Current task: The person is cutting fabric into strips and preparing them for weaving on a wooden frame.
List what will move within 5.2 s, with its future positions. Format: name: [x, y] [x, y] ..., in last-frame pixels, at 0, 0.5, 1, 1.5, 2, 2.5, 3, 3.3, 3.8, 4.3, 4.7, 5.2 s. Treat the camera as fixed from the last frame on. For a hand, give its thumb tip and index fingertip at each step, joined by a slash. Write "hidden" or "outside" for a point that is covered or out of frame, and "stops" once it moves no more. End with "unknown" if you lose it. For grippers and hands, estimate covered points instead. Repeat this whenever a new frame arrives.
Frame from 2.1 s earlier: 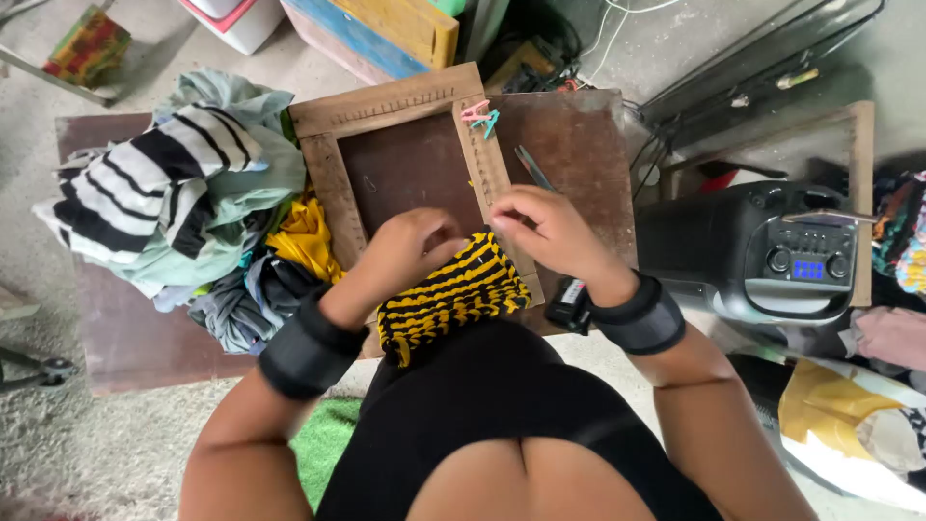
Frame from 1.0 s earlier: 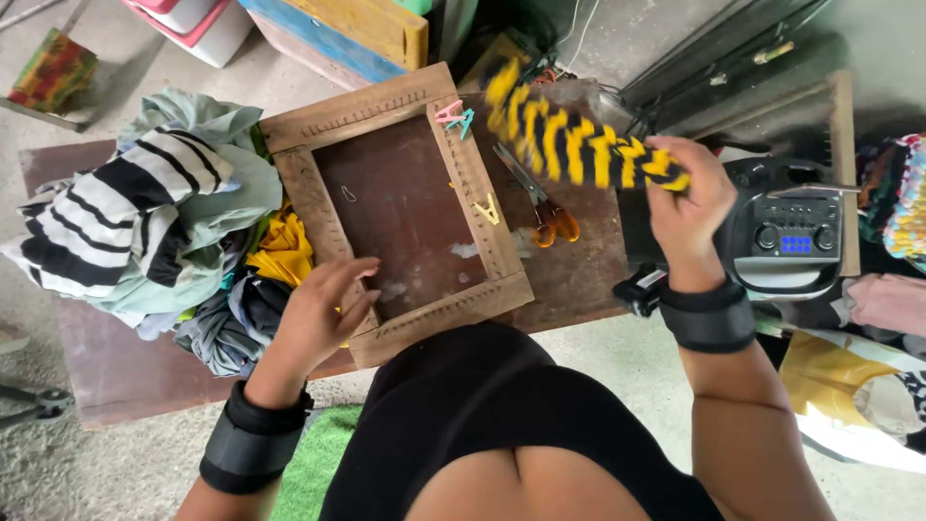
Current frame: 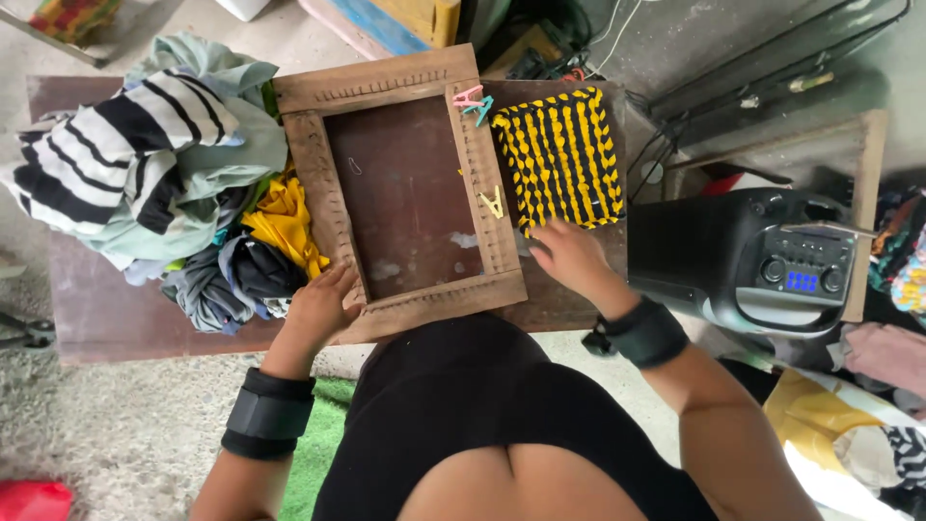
yellow and black woven mat: [560, 161] [560, 161] [560, 161] [560, 161] [560, 161] [560, 161] [560, 161] [560, 161] [560, 161] [560, 161] [556, 143] [548, 134]
wooden loom frame: [401, 194] [401, 201] [377, 194] stops
orange-handled scissors: [514, 212] [514, 212] [514, 212] [514, 212] [514, 212] [514, 212] [514, 212] [514, 212] [514, 212] [514, 212] [507, 227] [513, 272]
pale yellow clothespin: [492, 203] [496, 232] [497, 213] [485, 205] [485, 205] [485, 205] [485, 205] [485, 205] [526, 203] [536, 216] [519, 247] [520, 316]
yellow fabric strips: [284, 221] [284, 221] [284, 221] [284, 221] [257, 232] [273, 237] [301, 246] [303, 239] [302, 238] [309, 239] [308, 234] [310, 230]
left hand: [360, 306]/[355, 271] [362, 312]/[354, 281] [278, 318]/[271, 285] [226, 283]/[223, 257] [180, 284]/[169, 279] [196, 302]/[173, 263] [245, 319]/[245, 308] [241, 297]/[252, 258] [282, 314]/[288, 302] [295, 316]/[301, 301] [302, 315]/[308, 300] [292, 291]/[289, 241]
right hand: [535, 255]/[532, 233] [512, 240]/[505, 238] [500, 254]/[490, 229] [450, 300]/[443, 270] [406, 298]/[408, 269] [234, 287]/[213, 261] [404, 287]/[404, 261] [475, 265]/[484, 233] [522, 245]/[526, 191] [554, 220]/[552, 209] [544, 252]/[528, 224] [547, 315]/[532, 300]

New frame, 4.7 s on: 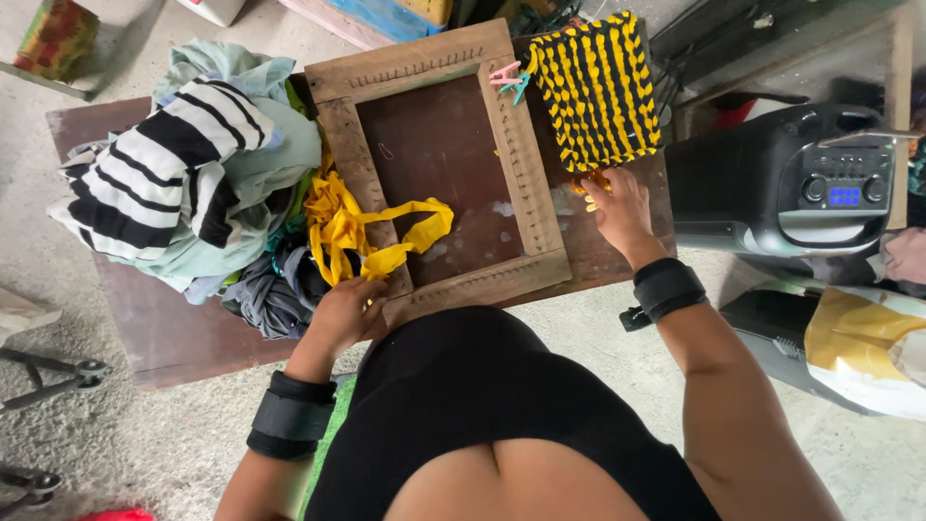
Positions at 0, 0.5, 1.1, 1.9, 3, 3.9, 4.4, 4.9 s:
orange-handled scissors: [586, 181] [601, 226] [496, 220] [260, 303] [250, 264] stops
pale yellow clothespin: [592, 201] [606, 269] [506, 255] [134, 424] [452, 233] [487, 55] [467, 53] [472, 63]
pink clothespin: [505, 74] [505, 74] [505, 74] [505, 74] [505, 74] [505, 74] [469, 56] [483, 102]
teal clothespin: [515, 85] [515, 85] [515, 85] [515, 85] [515, 85] [515, 85] [515, 85] [476, 76]
yellow fabric strips: [356, 226] [347, 220] [344, 221] [297, 228] [313, 236] [294, 210] [290, 205] [285, 202]
left hand: [383, 301]/[385, 286] [369, 279]/[362, 230] [362, 261]/[357, 248] [355, 332]/[335, 296] [361, 295]/[356, 241] [318, 264]/[325, 254] [323, 262]/[329, 251] [337, 254]/[326, 240]
right hand: [602, 206]/[584, 180] [615, 268]/[599, 255] [533, 256]/[521, 239] [264, 342]/[253, 346] [488, 224]/[487, 218] [505, 60]/[481, 33] [483, 54]/[471, 47] [483, 83]/[474, 60]

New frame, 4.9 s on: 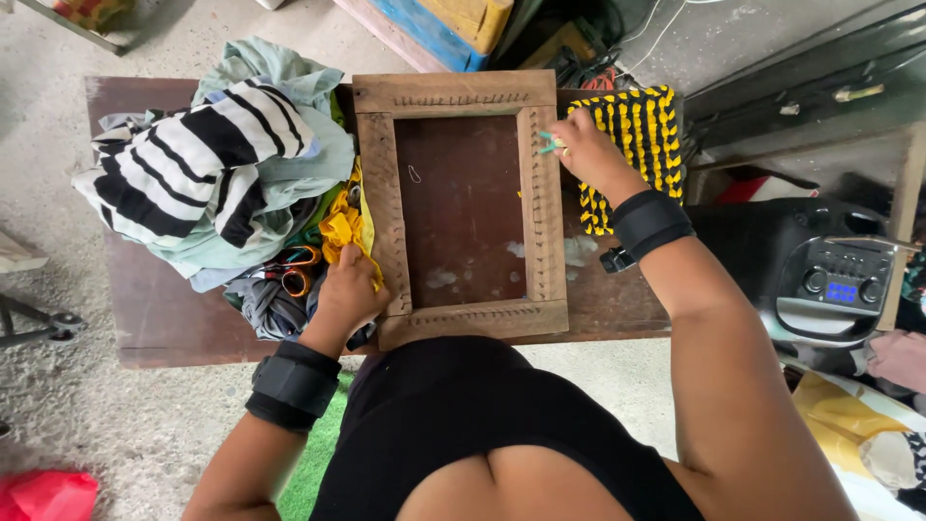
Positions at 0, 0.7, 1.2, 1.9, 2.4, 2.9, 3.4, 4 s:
wooden loom frame: [462, 208] [462, 208] [462, 208] [460, 218] [476, 214] [557, 209] [636, 220] [631, 218]
pale yellow clothespin: [560, 145] [563, 234] [412, 338] hidden hidden hidden hidden hidden
pink clothespin: [548, 167] [554, 231] [392, 325] hidden hidden hidden hidden hidden
teal clothespin: [548, 143] [542, 229] [375, 334] hidden hidden hidden hidden hidden
yellow fabric strips: [346, 232] [346, 219] [330, 274] [355, 272] [366, 268] [380, 260] [382, 256] [390, 257]
left hand: [382, 286]/[373, 271] [367, 270]/[364, 254] [373, 256]/[424, 271] [383, 311]/[382, 268] [380, 312]/[368, 272] [394, 306]/[383, 272] [397, 299]/[383, 271] [407, 308]/[408, 274]
right hand: [554, 152]/[551, 129] [537, 239]/[549, 240] [383, 343]/[384, 304] [523, 285]/[567, 222] [544, 270]/[590, 219] [614, 264]/[666, 221] [692, 273]/[744, 236] [683, 268]/[729, 234]

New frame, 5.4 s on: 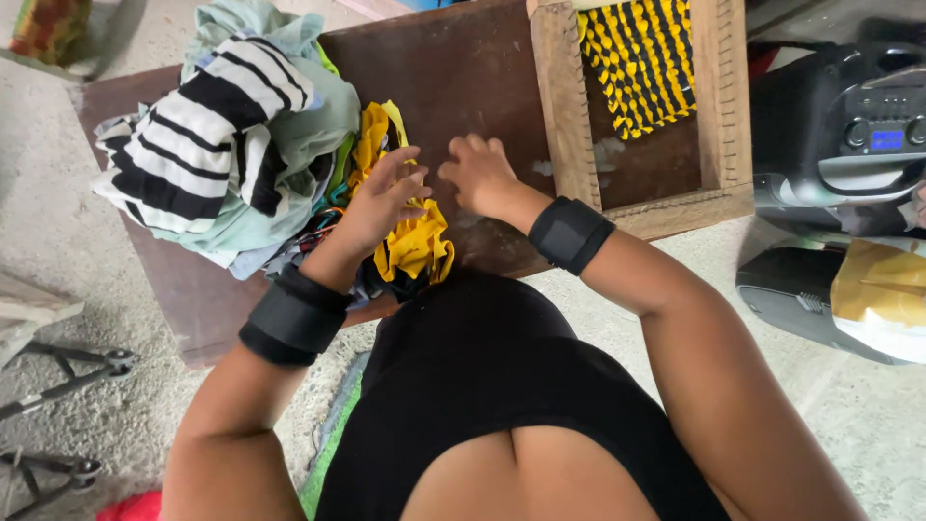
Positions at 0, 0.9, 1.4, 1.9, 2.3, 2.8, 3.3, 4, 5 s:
yellow fabric strips: [408, 232] [413, 212] [431, 221] [419, 186] [408, 196] [415, 195] [381, 203] [489, 181] [502, 189]
left hand: [417, 181]/[414, 149] [387, 227]/[383, 222] [393, 191]/[395, 205] [465, 213]/[442, 176] [486, 222]/[473, 169] [429, 207]/[437, 213] [409, 227]/[392, 222] [461, 207]/[445, 199] [488, 213]/[502, 173]
right hand: [467, 192]/[451, 173] [854, 25]/[802, 73] [593, 147]/[585, 101] [535, 116]/[534, 129] [766, 73]/[729, 21] [556, 190]/[541, 120] [433, 244]/[420, 217] [657, 121]/[629, 107] [508, 224]/[498, 176]

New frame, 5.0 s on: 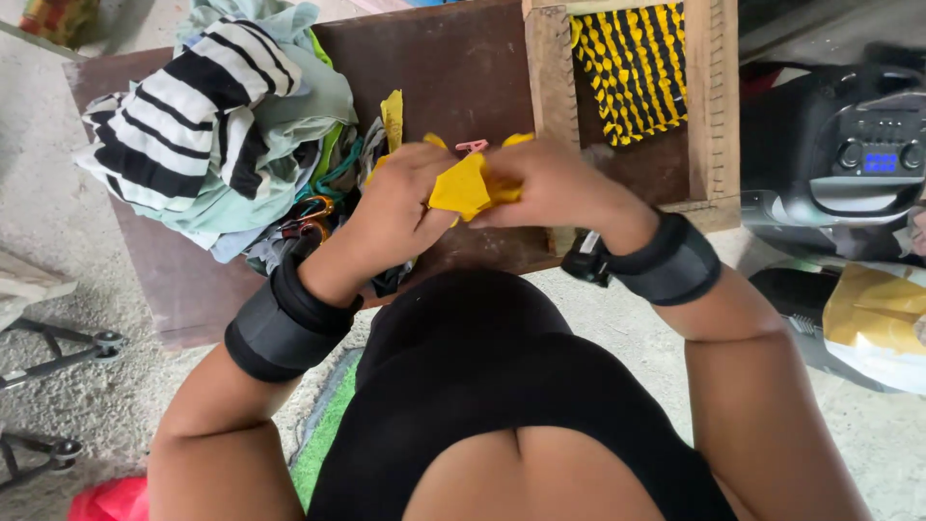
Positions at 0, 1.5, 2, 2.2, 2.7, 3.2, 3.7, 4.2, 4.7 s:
yellow fabric strips: [470, 185] [485, 179] [495, 190] [547, 149] [532, 164] [562, 146] [499, 189] [493, 182] [508, 209]
left hand: [455, 208]/[468, 169] [345, 203]/[356, 187] [469, 183]/[467, 166] [384, 186]/[387, 169] [455, 207]/[463, 192] [374, 199]/[380, 174] [498, 208]/[490, 203] [432, 180]/[423, 181] [472, 221]/[468, 210]
right hand: [480, 222]/[472, 175] outside/[895, 28] [528, 166]/[524, 148] [790, 44]/[782, 47] [608, 151]/[611, 91] [901, 42]/[879, 49] [514, 225]/[492, 158] [562, 168]/[570, 149] [525, 219]/[514, 184]

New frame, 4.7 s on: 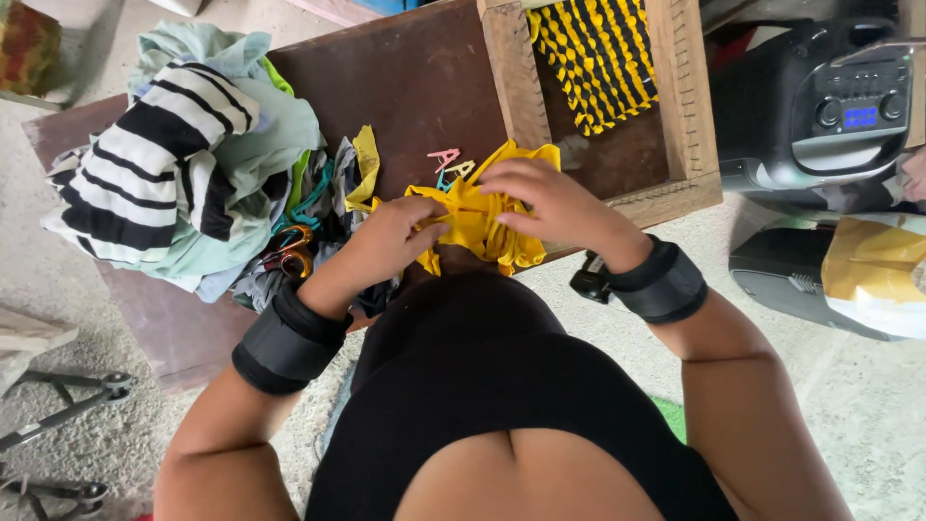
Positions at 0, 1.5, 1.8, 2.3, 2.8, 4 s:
orange-handled scissors: [279, 259] [279, 259] [279, 259] [327, 232] [376, 205] [469, 119]
yellow fabric strips: [480, 214] [457, 228] [452, 232] [461, 230] [469, 238] [481, 223]
left hand: [444, 231]/[441, 220] [396, 193]/[397, 202] [367, 204]/[384, 211] [311, 269]/[307, 259] [371, 207]/[378, 164] [425, 201]/[434, 197]
right hand: [498, 223]/[483, 188] [400, 215]/[401, 185] [398, 215]/[393, 196] [443, 191]/[432, 178] [439, 240]/[428, 239] [530, 115]/[514, 69]

